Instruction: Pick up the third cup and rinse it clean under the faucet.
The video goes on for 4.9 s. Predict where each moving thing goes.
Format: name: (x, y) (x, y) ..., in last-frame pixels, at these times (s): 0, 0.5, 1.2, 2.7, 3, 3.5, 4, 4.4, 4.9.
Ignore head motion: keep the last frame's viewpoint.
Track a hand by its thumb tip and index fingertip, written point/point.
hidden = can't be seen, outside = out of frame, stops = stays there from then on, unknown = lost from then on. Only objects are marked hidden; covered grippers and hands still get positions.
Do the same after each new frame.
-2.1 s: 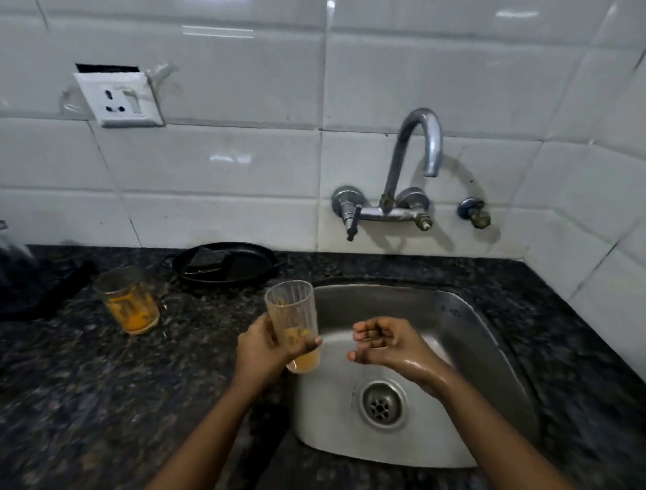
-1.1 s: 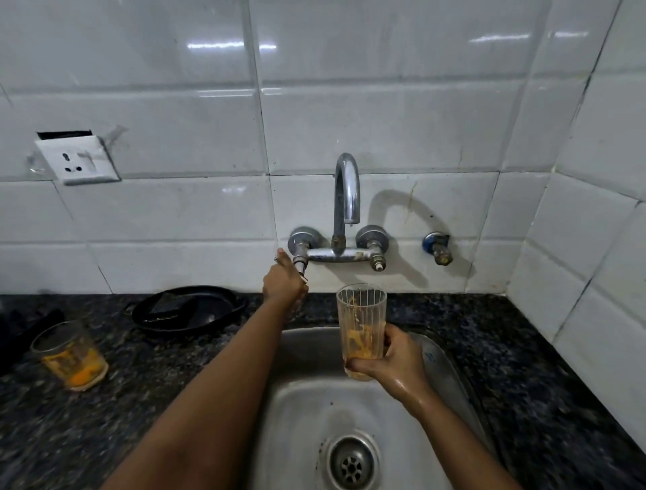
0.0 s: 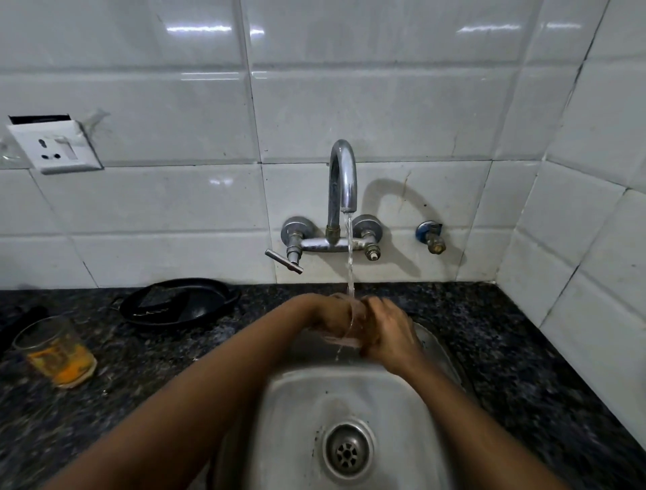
ribbed clear glass cup: (351, 322) (353, 307) (365, 308) (366, 366) (356, 311) (354, 302) (348, 308) (362, 291) (354, 319)
left hand: (365, 339)/(367, 336) (376, 311)/(386, 311) (355, 272)/(367, 290) (340, 335)/(360, 356) (360, 289)/(360, 300) (350, 342)/(365, 314) (363, 318)/(364, 311) (372, 284)/(384, 289) (336, 259)/(342, 290)
right hand: (354, 345)/(359, 301) (362, 328)/(370, 283) (366, 340)/(372, 270) (351, 391)/(366, 362) (345, 345)/(361, 308) (358, 317)/(348, 268) (353, 323)/(345, 272) (355, 306)/(369, 272) (335, 350)/(346, 284)

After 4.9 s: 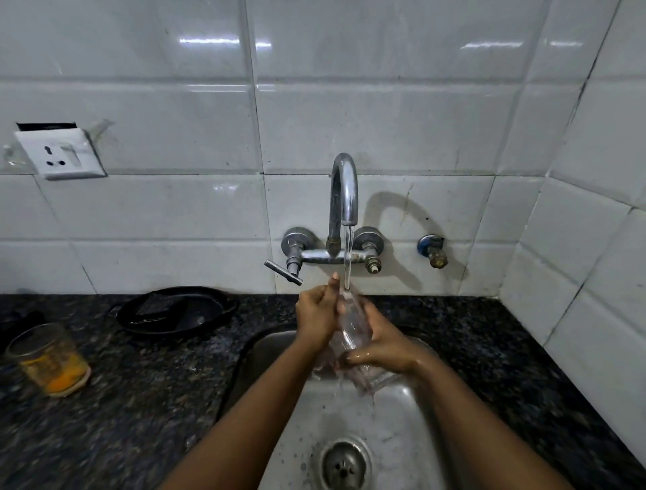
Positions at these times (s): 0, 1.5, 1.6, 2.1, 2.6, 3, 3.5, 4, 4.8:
ribbed clear glass cup: (353, 333) (356, 337) (351, 336) (351, 336) (340, 393) (354, 340) (349, 322) (356, 322) (346, 376)
chrome faucet lever handle: (284, 272) (284, 272) (284, 272) (284, 272) (284, 272) (284, 272) (284, 272) (284, 272) (294, 264)
left hand: (336, 271)/(341, 304) (356, 283)/(359, 308) (350, 280)/(353, 305) (321, 278)/(352, 291) (312, 341)/(334, 358) (354, 327)/(350, 309) (345, 294)/(365, 311) (334, 316)/(330, 292) (295, 279)/(282, 251)
right hand: (333, 366)/(345, 297) (336, 368)/(355, 323) (334, 372)/(362, 304) (331, 371)/(346, 318) (330, 374)/(332, 367) (354, 316)/(328, 338) (345, 306)/(360, 274) (333, 303)/(347, 295) (330, 338)/(323, 360)

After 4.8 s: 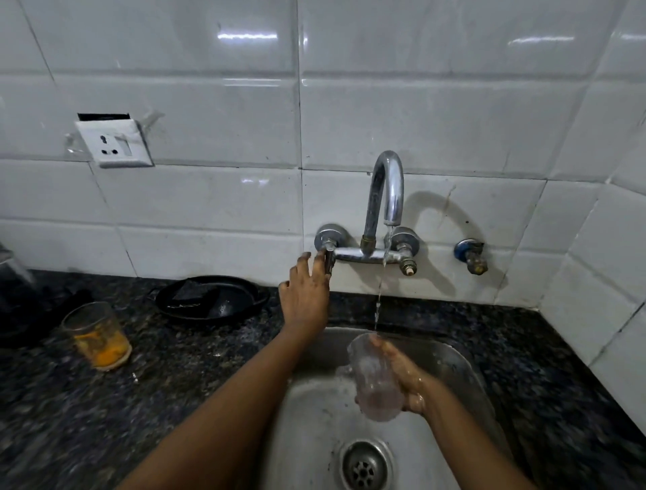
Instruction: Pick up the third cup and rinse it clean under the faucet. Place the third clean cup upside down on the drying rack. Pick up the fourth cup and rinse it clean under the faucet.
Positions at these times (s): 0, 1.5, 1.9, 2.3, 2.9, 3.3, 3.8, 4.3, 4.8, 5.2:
ribbed clear glass cup: (374, 377) (40, 272) (58, 277) (52, 273) (53, 281) stops
clear glass cup: (98, 336) (98, 336) (98, 336) (98, 336) (98, 336) (113, 333) (261, 358) (281, 372) (346, 418) (381, 417)
left hand: (329, 275)/(317, 246) outside outside outside (41, 345)/(15, 328) (130, 337)/(103, 324) (278, 371)/(259, 341) (310, 384)/(280, 349) (370, 438)/(345, 393) (398, 438)/(381, 402)
right hand: (362, 338)/(353, 359) outside (15, 282)/(13, 251) (13, 271)/(13, 249) (55, 283)/(59, 269) (224, 336)/(222, 325) (320, 297)/(341, 270) (324, 276)/(322, 245) (401, 424)/(387, 424) (361, 468)/(378, 428)

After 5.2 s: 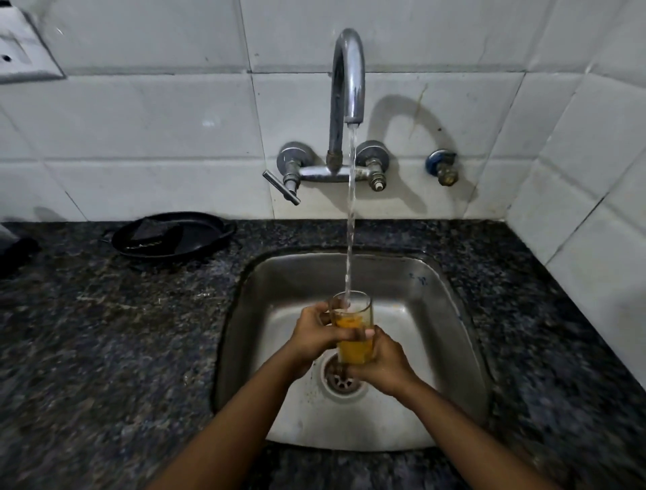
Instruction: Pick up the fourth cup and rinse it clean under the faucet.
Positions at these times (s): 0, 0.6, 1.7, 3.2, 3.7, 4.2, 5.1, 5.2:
clear glass cup: (353, 327) (359, 267) (360, 266) (345, 235) (358, 234) (364, 242) (355, 238) (351, 235)
left hand: (368, 342)/(353, 314) (368, 326)/(372, 283) (341, 218)/(344, 243) (336, 254)/(373, 227) (371, 267)/(395, 223) (348, 269)/(367, 249) (355, 180)/(354, 212) (354, 176)/(349, 207)
right hand: (335, 371)/(351, 337) (356, 299)/(368, 258) (355, 298)/(354, 262) (352, 246)/(346, 201) (369, 245)/(350, 202) (386, 251)/(378, 220) (348, 271)/(364, 205) (338, 266)/(362, 189)

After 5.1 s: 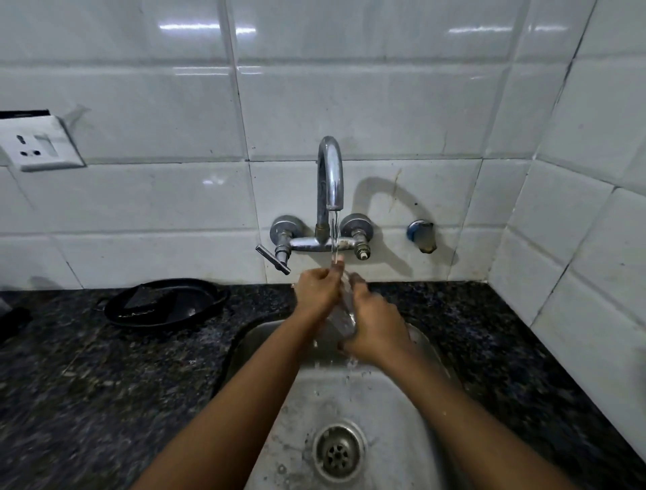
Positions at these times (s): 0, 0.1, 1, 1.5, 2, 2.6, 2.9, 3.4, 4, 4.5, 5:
clear glass cup: (342, 308) (338, 305) (343, 297) (337, 318) (340, 298) (342, 303) (337, 332) (345, 319) (339, 311) (337, 305) (330, 313)
left hand: (340, 254)/(340, 284) (339, 250)/(335, 279) (346, 252)/(339, 278) (351, 275)/(342, 299) (365, 333)/(370, 312) (326, 278)/(340, 292) (336, 279)/(334, 309) (333, 293)/(338, 305) (327, 284)/(321, 289) (314, 259)/(335, 262) (282, 267)/(263, 271)
right hand: (336, 341)/(349, 276) (326, 337)/(347, 262) (329, 333)/(344, 309) (330, 348)/(346, 327) (347, 315)/(346, 283) (355, 320)/(357, 283) (327, 369)/(333, 315) (342, 334)/(352, 297) (381, 274)/(358, 293) (317, 348)/(327, 309) (345, 339)/(342, 299)

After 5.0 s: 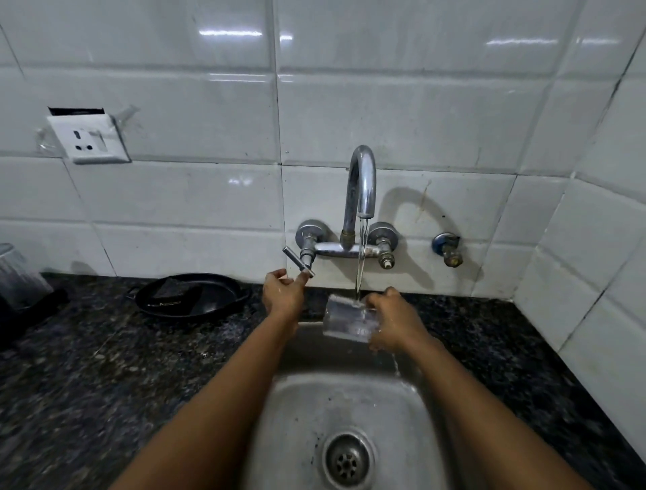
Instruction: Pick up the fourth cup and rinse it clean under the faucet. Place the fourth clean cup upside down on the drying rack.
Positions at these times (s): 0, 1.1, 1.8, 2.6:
clear glass cup: (351, 319) (194, 306) outside outside
chrome faucet lever handle: (298, 262) (271, 257) hidden hidden
left hand: (307, 270)/(287, 272) (107, 366)/(98, 374) outside outside
right hand: (365, 347)/(363, 307) (200, 329)/(181, 268) outside outside

